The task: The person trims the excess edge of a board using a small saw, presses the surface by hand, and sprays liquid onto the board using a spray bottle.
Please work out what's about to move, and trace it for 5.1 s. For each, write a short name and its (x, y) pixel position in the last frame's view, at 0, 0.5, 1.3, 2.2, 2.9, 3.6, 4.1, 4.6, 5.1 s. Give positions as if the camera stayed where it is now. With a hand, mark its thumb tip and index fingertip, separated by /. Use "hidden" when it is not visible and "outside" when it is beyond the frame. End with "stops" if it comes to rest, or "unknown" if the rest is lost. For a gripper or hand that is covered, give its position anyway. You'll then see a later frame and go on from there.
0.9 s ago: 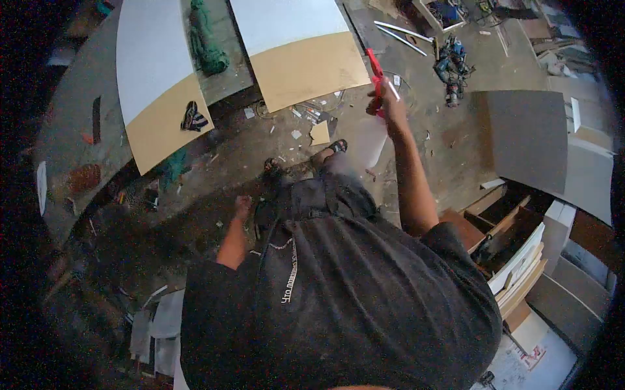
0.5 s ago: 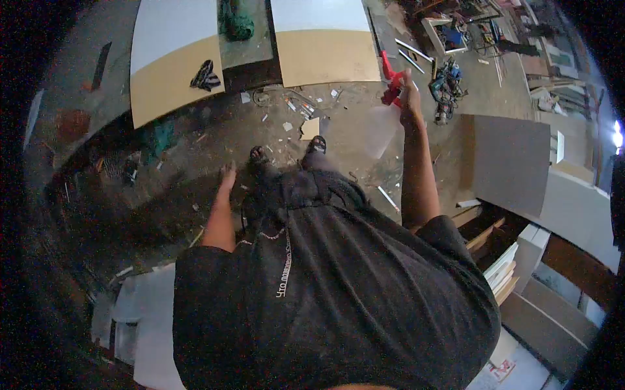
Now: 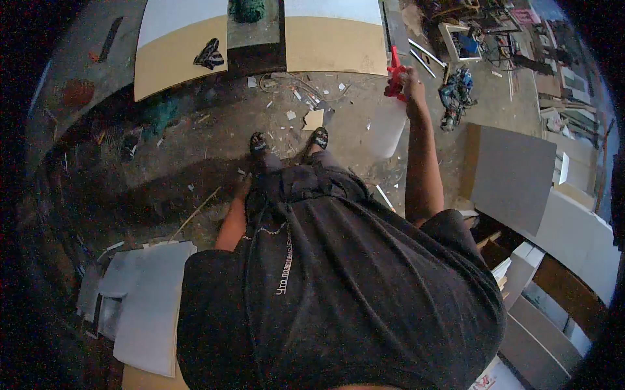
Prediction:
translucent spray bottle with red trigger: (391, 119) (394, 111) (359, 114) (384, 112) (371, 119) (349, 52) (406, 58) (347, 37) (431, 118)
left hand: (251, 168)/(250, 173) (248, 160)/(247, 164) (249, 163)/(247, 167) (250, 156)/(247, 158) (250, 161)/(248, 165) (251, 155)/(248, 157) (248, 160)/(246, 161) (244, 169)/(241, 168) (299, 56)/(282, 51)
right hand: (413, 65)/(390, 71) (414, 60)/(398, 70) (361, 54)/(348, 67) (388, 60)/(375, 69) (366, 66)/(365, 80) outside/(333, 7) (393, 8)/(395, 19) outside/(323, 0) (445, 78)/(438, 89)

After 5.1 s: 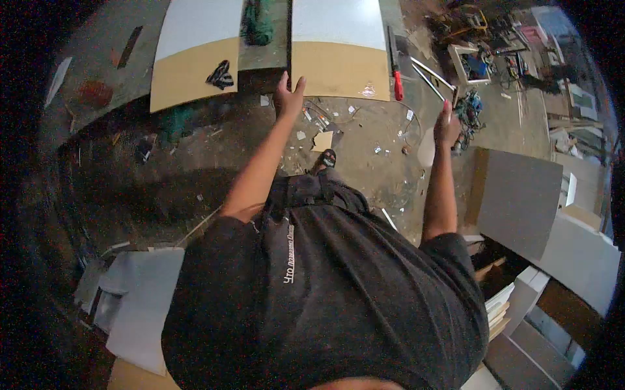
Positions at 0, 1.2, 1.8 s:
translucent spray bottle with red trigger: (431, 144) (372, 218) (370, 232)
left hand: (304, 82)/(288, 76) (324, 73)/(300, 56) (381, 90)/(373, 59)
right hand: (445, 104)/(440, 115) (396, 200)/(382, 202) (387, 217)/(373, 221)

